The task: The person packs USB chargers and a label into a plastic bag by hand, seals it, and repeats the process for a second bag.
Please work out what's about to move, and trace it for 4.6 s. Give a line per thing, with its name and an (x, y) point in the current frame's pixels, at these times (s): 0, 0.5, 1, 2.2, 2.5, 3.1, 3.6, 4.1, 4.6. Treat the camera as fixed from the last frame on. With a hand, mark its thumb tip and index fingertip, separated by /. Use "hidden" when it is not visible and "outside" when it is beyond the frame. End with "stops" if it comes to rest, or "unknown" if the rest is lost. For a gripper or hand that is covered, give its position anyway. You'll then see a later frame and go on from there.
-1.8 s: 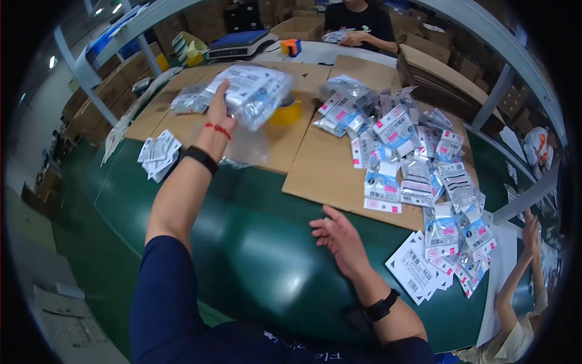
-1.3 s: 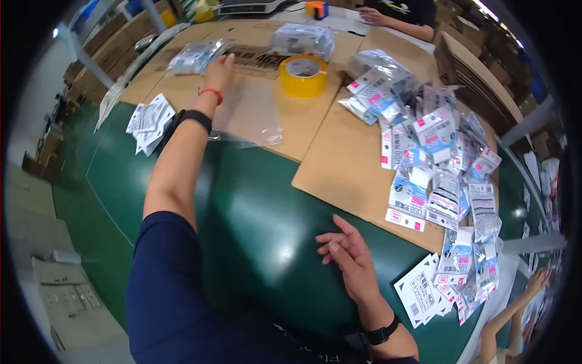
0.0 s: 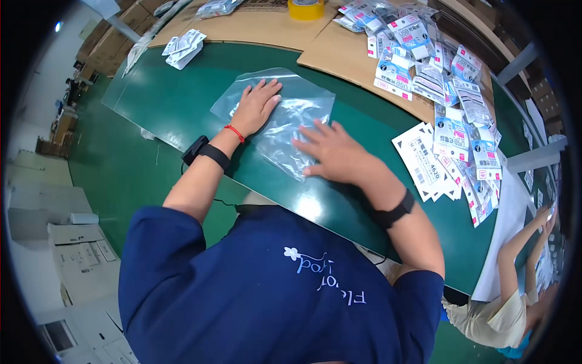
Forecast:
clear plastic bag: (282, 120) (287, 128) (287, 119) (301, 136) (301, 146) (293, 133) (280, 129) stops
stack of USB charger packs: hidden hidden hidden hidden hidden (454, 177) (334, 111) (332, 119) (330, 118)
pile of USB charger packs: (435, 84) (435, 84) (435, 84) (435, 84) (435, 84) (435, 84) (435, 84) (425, 69) (412, 56)
left hand: (277, 100)/(278, 87) (275, 96)/(269, 83) (280, 97)/(271, 82) (268, 100)/(263, 83) (284, 114)/(282, 90) (331, 158)/(342, 124) (325, 112)/(342, 120) (324, 126)/(331, 125) (322, 119)/(332, 124)
right hand: (309, 161)/(296, 133) (321, 157)/(305, 132) (294, 113)/(309, 93) (379, 158)/(379, 155) (341, 181)/(346, 155) (439, 180)/(462, 172) (458, 161)/(493, 154) (421, 98)/(459, 96) (488, 165)/(501, 154)

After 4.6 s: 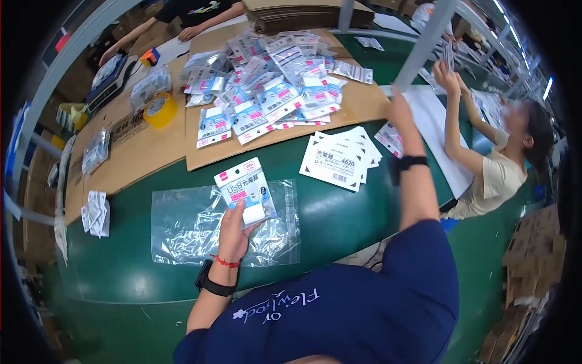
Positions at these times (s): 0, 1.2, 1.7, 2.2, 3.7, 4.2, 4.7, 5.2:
stack of USB charger packs: (246, 192) (253, 206) (255, 200) (237, 244) (192, 241) (187, 232) (205, 216) (280, 156)
left hand: (241, 199)/(250, 194) (236, 205)/(247, 194) (263, 222)/(262, 207) (210, 219)/(233, 203) (171, 248)/(161, 226) (157, 225)/(163, 201) (190, 208)/(179, 188) (265, 218)/(250, 214)
right hand: (386, 107)/(389, 88) (270, 186)/(265, 176) (267, 154)/(263, 135) (259, 233)/(236, 235) (220, 154)/(200, 143) (226, 206)/(192, 211) (240, 225)/(221, 184) (294, 136)/(289, 128)

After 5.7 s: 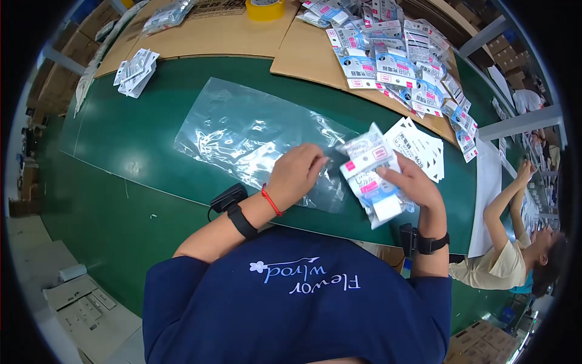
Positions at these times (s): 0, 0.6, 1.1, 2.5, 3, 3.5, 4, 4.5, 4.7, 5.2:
clear plastic bag: (264, 141) (275, 142) (269, 137) (261, 142) (293, 150) (284, 139) stops
stack of USB charger packs: (375, 177) (325, 169) (305, 150) (236, 120) (225, 117) (234, 119) stops
stack of USB charger packs: hidden hidden hidden hidden hidden (294, 94) (296, 117) (329, 139) (336, 138) (337, 142)
left hand: (325, 165)/(318, 161) (350, 186)/(349, 178) (349, 222)/(351, 216) (354, 199)/(367, 164) (287, 146)/(274, 111) (304, 113)/(284, 84) (292, 108)/(317, 104) (317, 130)/(318, 116) (328, 140)/(326, 122) (328, 138)/(328, 127)
right hand: (382, 167)/(376, 155) (335, 171)/(327, 160) (309, 135)/(301, 132) (259, 113)/(268, 96) (381, 123)/(378, 123) (319, 108)/(312, 74) (371, 49)/(371, 41) (344, 147)/(349, 106) (346, 135)/(355, 103) (352, 137)/(351, 116)

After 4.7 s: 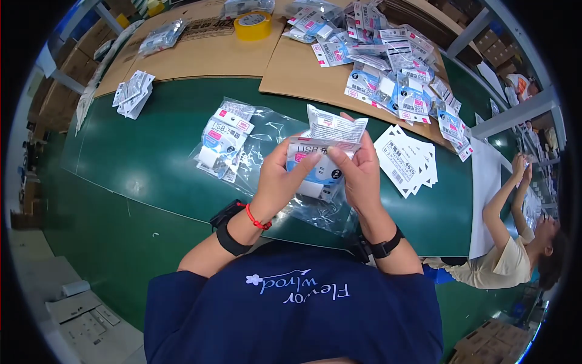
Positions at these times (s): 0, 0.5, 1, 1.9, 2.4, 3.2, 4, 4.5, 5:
clear plastic bag: (273, 155) (273, 155) (285, 166) (284, 161) (269, 162) (254, 159) (281, 158) (285, 156) (288, 163)
stack of USB charger packs: (323, 153) (325, 157) (396, 155) (374, 197) (314, 173) (265, 149) (251, 118) (219, 127) (226, 133)
stack of USB charger packs: hidden hidden hidden hidden hidden hidden hidden (374, 87) (351, 98)
left hand: (315, 155)/(313, 138) (315, 153)/(316, 142) (340, 189)/(333, 186) (335, 194)/(334, 191) (348, 206)/(351, 199) (350, 224)/(358, 215) (301, 131)/(297, 108) (271, 149)/(264, 117) (317, 158)/(319, 137)
right hand: (331, 150)/(339, 117) (338, 151)/(336, 131) (412, 146)/(410, 135) (372, 181)/(368, 172) (323, 168)/(313, 157) (292, 145)/(287, 144) (297, 137)/(290, 132) (376, 120)/(365, 124) (353, 117)/(356, 88)

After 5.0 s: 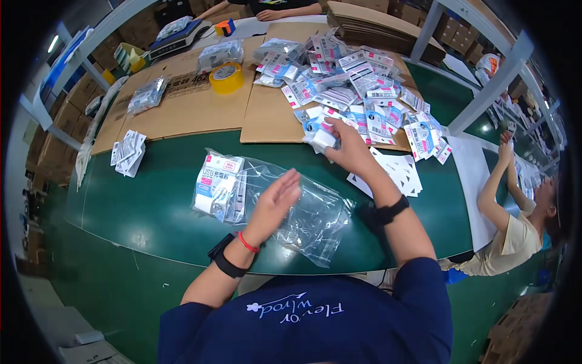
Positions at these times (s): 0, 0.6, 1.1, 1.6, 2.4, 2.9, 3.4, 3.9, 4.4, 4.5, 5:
stack of USB charger packs: (323, 132) (308, 155) (256, 186) (258, 186) (304, 190) (268, 208) (254, 210) (262, 211) (264, 195) (265, 194) (383, 139)
left hand: (300, 195)/(300, 175) (288, 162)/(300, 167) (258, 188)/(264, 174) (246, 187)/(258, 176) (293, 199)/(285, 177) (248, 189)/(257, 164) (224, 194)/(241, 176) (233, 191)/(242, 168) (267, 172)/(262, 146) (262, 175)/(258, 148) (314, 204)/(302, 192)
right hand: (329, 149)/(328, 121) (314, 179)/(312, 158) (297, 137)/(294, 116) (303, 133)/(297, 117) (321, 189)/(312, 181) (311, 198)/(297, 167) (328, 157)/(327, 139) (302, 128)/(312, 108) (296, 233)/(270, 223) (296, 236)/(277, 212) (402, 135)/(395, 127)

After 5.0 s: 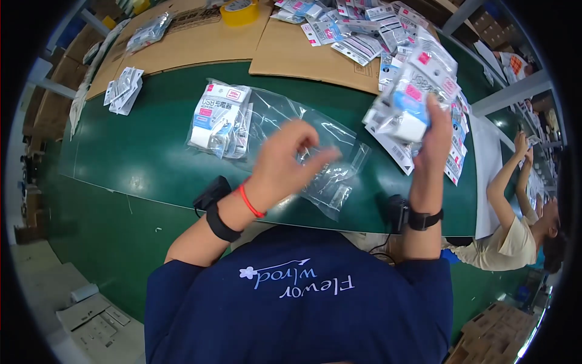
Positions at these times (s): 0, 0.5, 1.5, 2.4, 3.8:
clear plastic bag: (277, 141) (277, 141) (269, 142) (275, 150) (274, 162)
stack of USB charger packs: (414, 93) (366, 199) (306, 162) (254, 148) (255, 146)
left hand: (327, 149)/(314, 134) (328, 189)/(323, 186) (346, 213)/(351, 211) (337, 247)/(344, 240) (318, 124)/(327, 117)
right hand: (432, 96)/(424, 86) (372, 194)/(365, 180) (316, 151)/(309, 146) (282, 157)/(280, 154) (447, 129)/(468, 130)

